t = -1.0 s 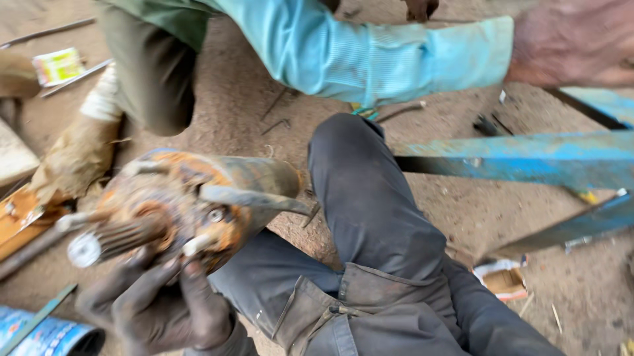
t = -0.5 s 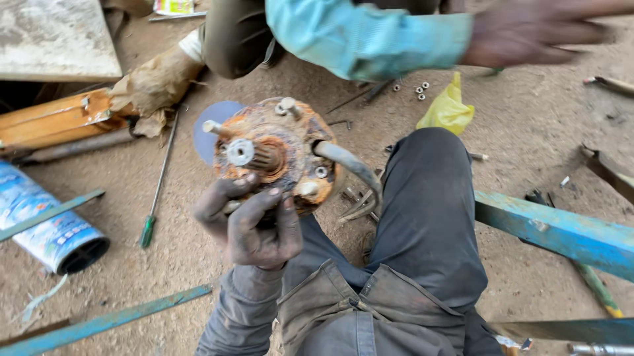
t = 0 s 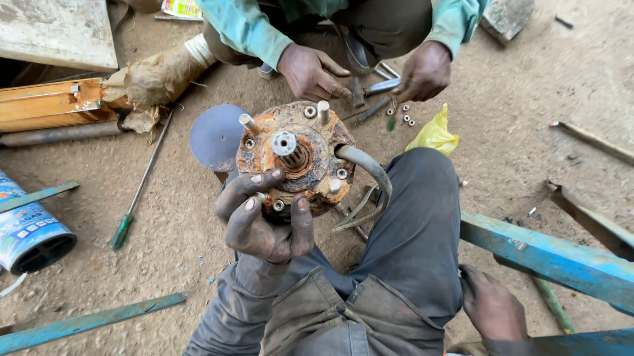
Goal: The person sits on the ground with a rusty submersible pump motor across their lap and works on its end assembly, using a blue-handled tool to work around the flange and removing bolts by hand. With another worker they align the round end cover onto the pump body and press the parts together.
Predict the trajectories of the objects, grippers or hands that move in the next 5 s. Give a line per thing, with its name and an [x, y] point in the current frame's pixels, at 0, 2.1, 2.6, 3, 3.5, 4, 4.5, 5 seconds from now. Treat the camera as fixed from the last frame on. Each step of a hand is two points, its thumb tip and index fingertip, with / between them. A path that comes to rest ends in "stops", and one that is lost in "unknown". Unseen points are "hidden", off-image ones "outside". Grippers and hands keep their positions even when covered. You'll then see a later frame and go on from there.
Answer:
rusty submersible pump motor: [295, 161] [284, 235] stops
blue T-handle hex key: hidden [186, 131] [261, 88] hidden hidden hidden hidden [367, 72]
left hand: [299, 198]/[249, 203] [32, 146]/[59, 20] unknown
right hand: [461, 286]/[465, 266] [252, 123]/[285, 46] [265, 149]/[284, 62] [266, 167]/[321, 75] [309, 142]/[312, 84] [326, 145]/[328, 142] [323, 173]/[342, 106] [336, 135]/[352, 112]

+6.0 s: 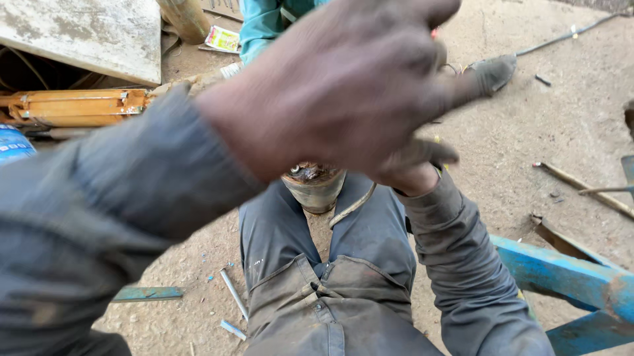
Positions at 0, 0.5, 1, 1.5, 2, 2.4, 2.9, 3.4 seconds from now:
rusty submersible pump motor: [313, 183] [313, 183] [313, 183] [313, 183] [321, 159] [306, 162] [311, 170] [299, 180]
blue T-handle hex key: [352, 91] [379, 62] [373, 79] [375, 72] [378, 74] [380, 67] [378, 70] [389, 72]
left hand: [447, 162]/[463, 59] [394, 87]/[379, 4] [279, 146]/[271, 108] [281, 180]/[280, 157] [363, 134]/[364, 103] [363, 127]/[357, 120] [370, 130]/[358, 115] [388, 127]/[367, 108]
right hand: [339, 143]/[340, 133] [357, 108]/[373, 114] [341, 107]/[362, 100] [360, 106]/[355, 98] [350, 104]/[368, 87] [356, 100]/[359, 83] [357, 95]/[365, 81] [409, 82]/[375, 59]

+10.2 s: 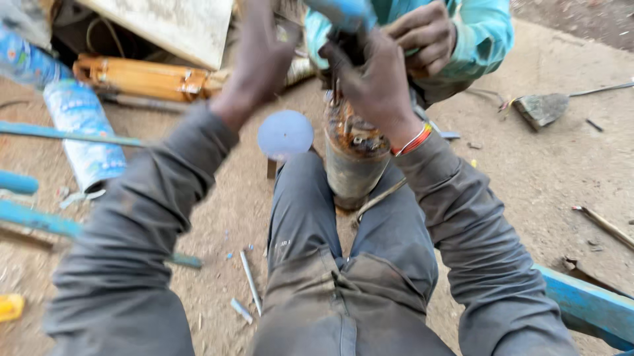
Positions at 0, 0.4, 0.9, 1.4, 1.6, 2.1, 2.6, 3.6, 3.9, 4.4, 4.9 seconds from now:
blue T-handle hex key: [340, 15] [334, 90] [339, 68] [337, 65] [350, 58] [419, 54] [412, 70] [378, 67] [383, 59] [391, 34] [391, 52]
right hand: [329, 50]/[330, 36] [325, 54]/[327, 38] [339, 40]/[340, 37] [342, 28]/[331, 29] [359, 24]/[357, 34] [386, 75]/[384, 53] [386, 95]/[381, 81] [317, 63]/[403, 7] [433, 54]/[375, 64] [386, 86]/[371, 65] [368, 92]/[366, 85]

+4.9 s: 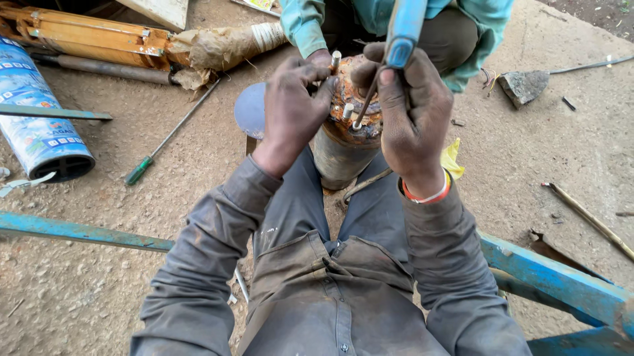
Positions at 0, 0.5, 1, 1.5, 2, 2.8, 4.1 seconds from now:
rusty submersible pump motor: [351, 124] [350, 122] [353, 123] [351, 124] [355, 117] [356, 110] [363, 123]
blue T-handle hex key: [403, 32] [386, 27] [445, 33] [348, 99] [358, 107] [367, 135] [376, 191]
steel socket-head bolt: [357, 127] [357, 126] [358, 126] hidden hidden hidden [353, 178]
left hand: [335, 78]/[328, 69] [341, 78]/[326, 64] [343, 76]/[325, 71] [342, 79]/[325, 72] [341, 80]/[326, 70] [342, 76]/[320, 79] [349, 127]/[360, 112]
right hand: [374, 77]/[371, 68] [378, 83]/[385, 55] [389, 77]/[406, 48] [348, 126]/[365, 115] [357, 129]/[366, 122] [353, 127]/[366, 119] [354, 190]/[351, 182]

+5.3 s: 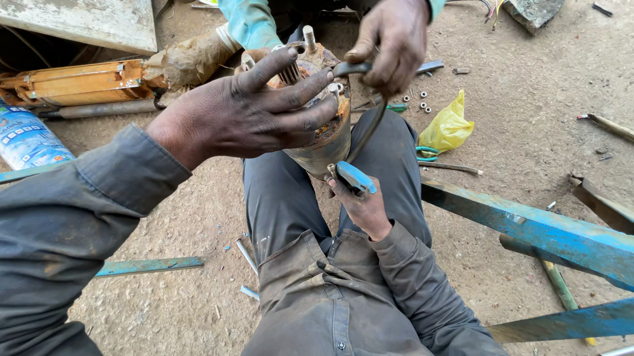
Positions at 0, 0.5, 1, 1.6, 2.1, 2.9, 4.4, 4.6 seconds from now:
rusty submersible pump motor: [312, 119] [310, 117] [310, 116] [307, 115] [309, 112] [298, 110] stops
blue T-handle hex key: [356, 178] [356, 177] [356, 182] [355, 182] [351, 188] [369, 213] hidden hidden
steel socket-head bolt: [331, 168] [332, 168] [331, 172] [331, 173] [328, 177] [341, 197] [383, 185] hidden
left hand: [298, 132]/[317, 119] [297, 131]/[313, 110] [289, 137]/[300, 117] [279, 127]/[300, 114] [283, 127]/[294, 116] [353, 206]/[354, 180] [346, 174]/[336, 161] [303, 143]/[245, 108]
right hand: [330, 183]/[327, 175] [331, 183]/[328, 174] [331, 186]/[327, 177] [332, 187]/[327, 178] [330, 193]/[325, 181] [344, 213]/[337, 205] [386, 159]/[378, 170] [377, 162]/[373, 173]

